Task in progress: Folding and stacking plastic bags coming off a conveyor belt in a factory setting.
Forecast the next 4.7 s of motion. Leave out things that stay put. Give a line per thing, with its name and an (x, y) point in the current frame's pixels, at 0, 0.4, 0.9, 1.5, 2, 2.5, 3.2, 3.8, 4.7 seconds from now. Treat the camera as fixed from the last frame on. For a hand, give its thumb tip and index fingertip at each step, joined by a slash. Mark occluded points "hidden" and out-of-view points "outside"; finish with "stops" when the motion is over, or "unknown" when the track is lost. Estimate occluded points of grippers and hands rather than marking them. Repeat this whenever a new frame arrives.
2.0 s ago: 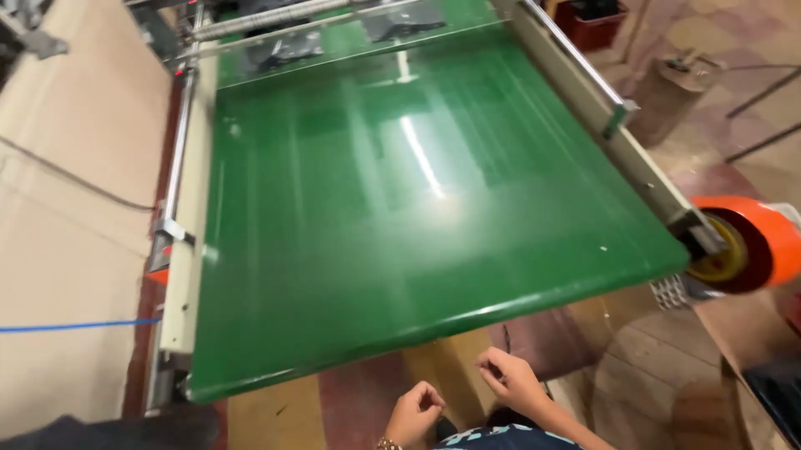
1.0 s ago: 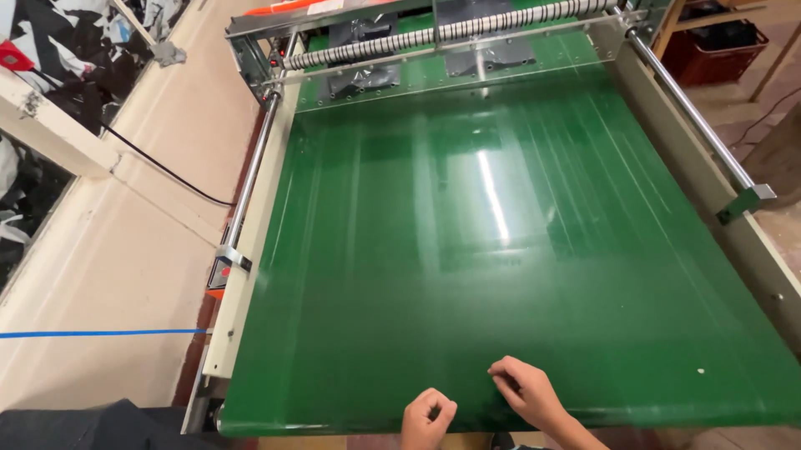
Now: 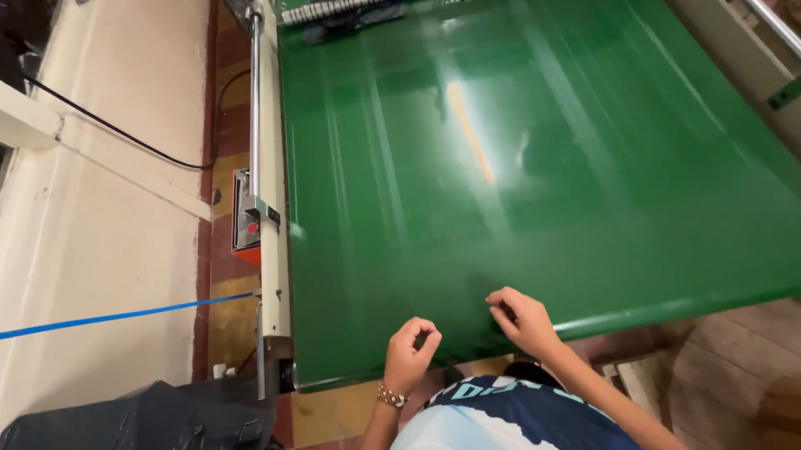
dark gray plastic bags: (354, 20) (354, 20) (383, 154) (391, 215) (393, 224) (399, 231) (400, 234) (392, 226) (398, 225)
left hand: (435, 334)/(435, 339) (423, 317)/(421, 318) (406, 244)/(418, 229) (414, 265)/(409, 266) (416, 301)/(405, 306) (431, 260)/(406, 229) (402, 317)/(380, 267) (389, 367)/(375, 330) (463, 355)/(436, 291)
right hand: (495, 309)/(490, 305) (481, 308)/(479, 302) (471, 276)/(475, 255) (466, 295)/(476, 256) (462, 293)/(470, 264) (465, 280)/(470, 251) (483, 299)/(488, 269) (466, 355)/(450, 302) (487, 269)/(486, 260)

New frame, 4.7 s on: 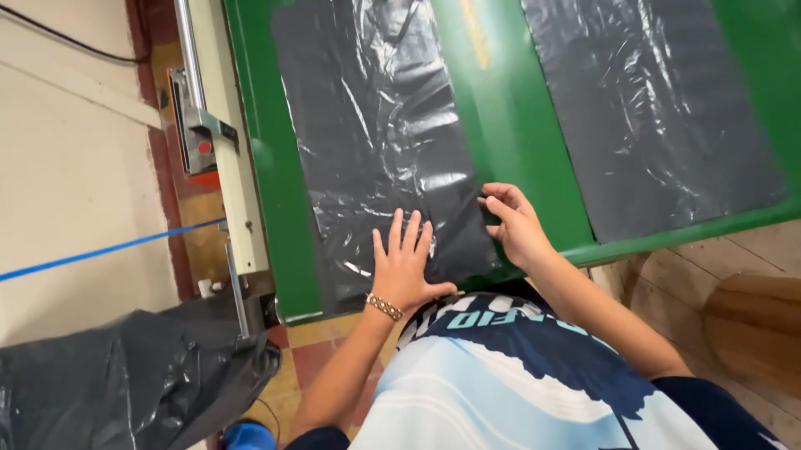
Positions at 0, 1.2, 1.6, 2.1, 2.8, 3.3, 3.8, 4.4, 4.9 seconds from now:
dark gray plastic bags: (382, 144) (366, 68) (363, 68) (362, 92) (362, 96) (370, 98) (401, 150) (386, 166) (383, 170)
dark gray plastic bags: (651, 100) (651, 100) (651, 100) (651, 100) (651, 100) (651, 100) (651, 100) (651, 100) (601, 91)
left hand: (457, 292)/(428, 225) (294, 77)/(288, 93) (347, 60)/(333, 42) (239, 63)/(291, 74) (364, 105)/(335, 69) (340, 136)/(333, 143) (328, 125)/(364, 155) (362, 171)/(346, 148) (623, 270)/(635, 222)
right hand: (487, 199)/(486, 187) outside (399, 6)/outside (413, 39)/(404, 41) (379, 106)/(381, 55) (362, 156)/(345, 109) (423, 187)/(418, 191) (628, 171)/(640, 152) (726, 168)/(756, 177)

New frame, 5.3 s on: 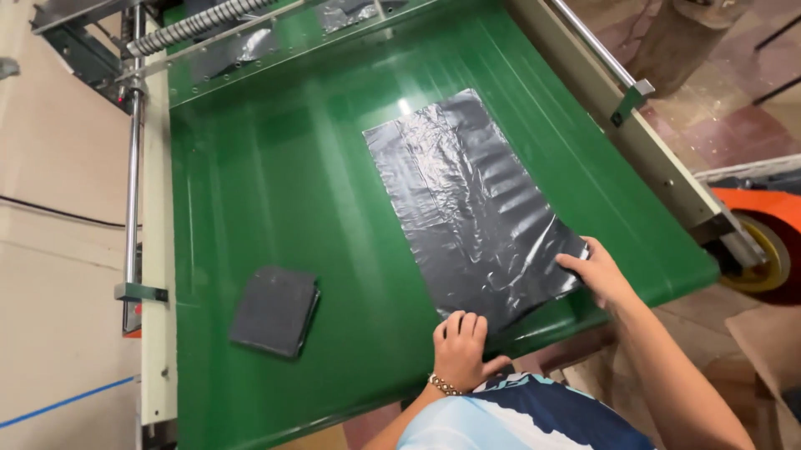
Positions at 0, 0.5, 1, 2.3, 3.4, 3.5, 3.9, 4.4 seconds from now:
dark gray plastic bags: (275, 311) (275, 311) (275, 311) (275, 311) (275, 311) (275, 311) (275, 311) (293, 313)
dark gray plastic bags: (469, 206) (487, 245) (472, 242) (471, 258) (512, 258) (514, 258) (535, 239) (319, 299)
left hand: (509, 358)/(481, 320) (477, 360)/(474, 356) (415, 202)/(407, 196) (399, 248)/(396, 245) (479, 216)/(477, 239) (496, 232)/(477, 244) (488, 230)/(482, 226) (257, 298)/(242, 288)
right hand: (558, 256)/(568, 242) (611, 287)/(602, 288) (518, 174)/(530, 174) (542, 241)/(531, 239) (534, 266)/(524, 265) (542, 258)/(532, 259) (541, 257)/(539, 261) (300, 309)/(310, 296)

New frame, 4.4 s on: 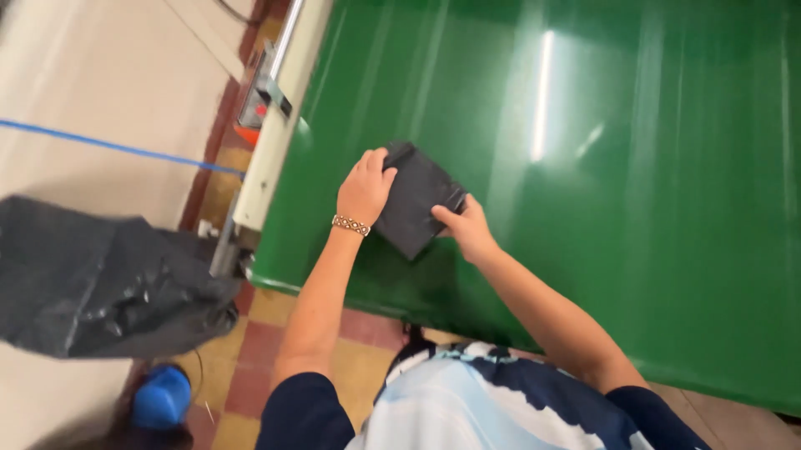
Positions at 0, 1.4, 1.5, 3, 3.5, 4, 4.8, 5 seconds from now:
dark gray plastic bags: (408, 202) outside outside hidden hidden hidden hidden hidden
dark gray plastic bags: (416, 199) outside outside hidden hidden hidden hidden hidden
dark gray plastic bags: outside outside outside outside outside (631, 197) stops
left hand: (393, 169)/(384, 151) outside outside unknown
right hand: (431, 206)/(441, 198) outside outside unknown

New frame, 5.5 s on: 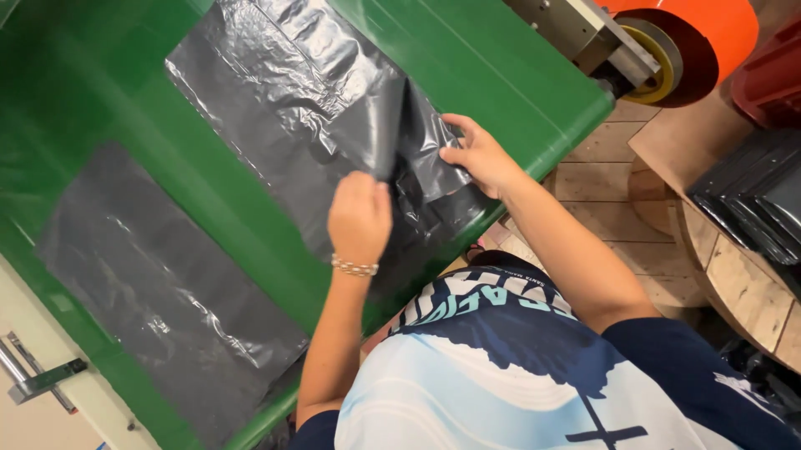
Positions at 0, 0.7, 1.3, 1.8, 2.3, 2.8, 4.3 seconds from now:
dark gray plastic bags: (332, 125) (319, 138) (308, 144) (312, 149) (312, 153) (273, 109) (279, 85)
left hand: (382, 185)/(377, 186) (449, 208)/(394, 176) (360, 255)/(362, 238) (382, 203)/(349, 170) (379, 212)/(341, 180) (237, 157)/(291, 159) (200, 113)/(238, 91)
right hand: (442, 154)/(444, 114) (419, 138)/(421, 136) (454, 177)/(463, 156) (444, 178)/(468, 151) (445, 178)/(455, 143) (365, 77)/(355, 82) (293, 17)/(293, 5)

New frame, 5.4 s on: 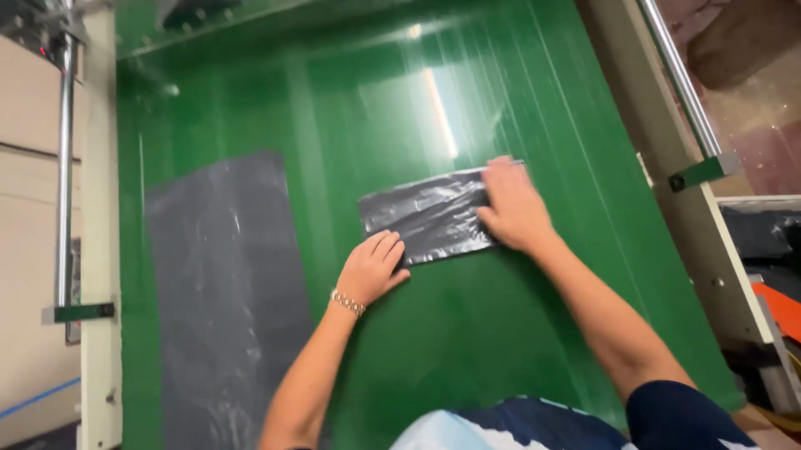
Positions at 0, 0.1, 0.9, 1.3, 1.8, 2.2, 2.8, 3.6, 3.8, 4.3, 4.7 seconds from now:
dark gray plastic bags: (444, 215) (449, 213) (481, 240) (475, 245) stops
dark gray plastic bags: (232, 306) (232, 306) (232, 306) (234, 292) (240, 294) (251, 309) (242, 321) (238, 312) (241, 326) (247, 279) (269, 261)
left hand: (412, 269)/(401, 244) (410, 264)/(402, 255) (444, 228)/(429, 237) (326, 297)/(291, 286) (299, 359)/(279, 329) (274, 416)/(260, 369) outside/(243, 411) outside outside (123, 277)/(125, 268) (178, 291)/(185, 292)
right hand: (473, 215)/(481, 174) (456, 234)/(453, 193) (500, 255)/(486, 251) (482, 317)/(483, 302) (284, 404)/(276, 374) (285, 387)/(318, 360) (287, 386)/(298, 374) (246, 437)/(254, 433) (258, 448)/(261, 441) (257, 261)/(256, 247) (262, 235)/(283, 217)

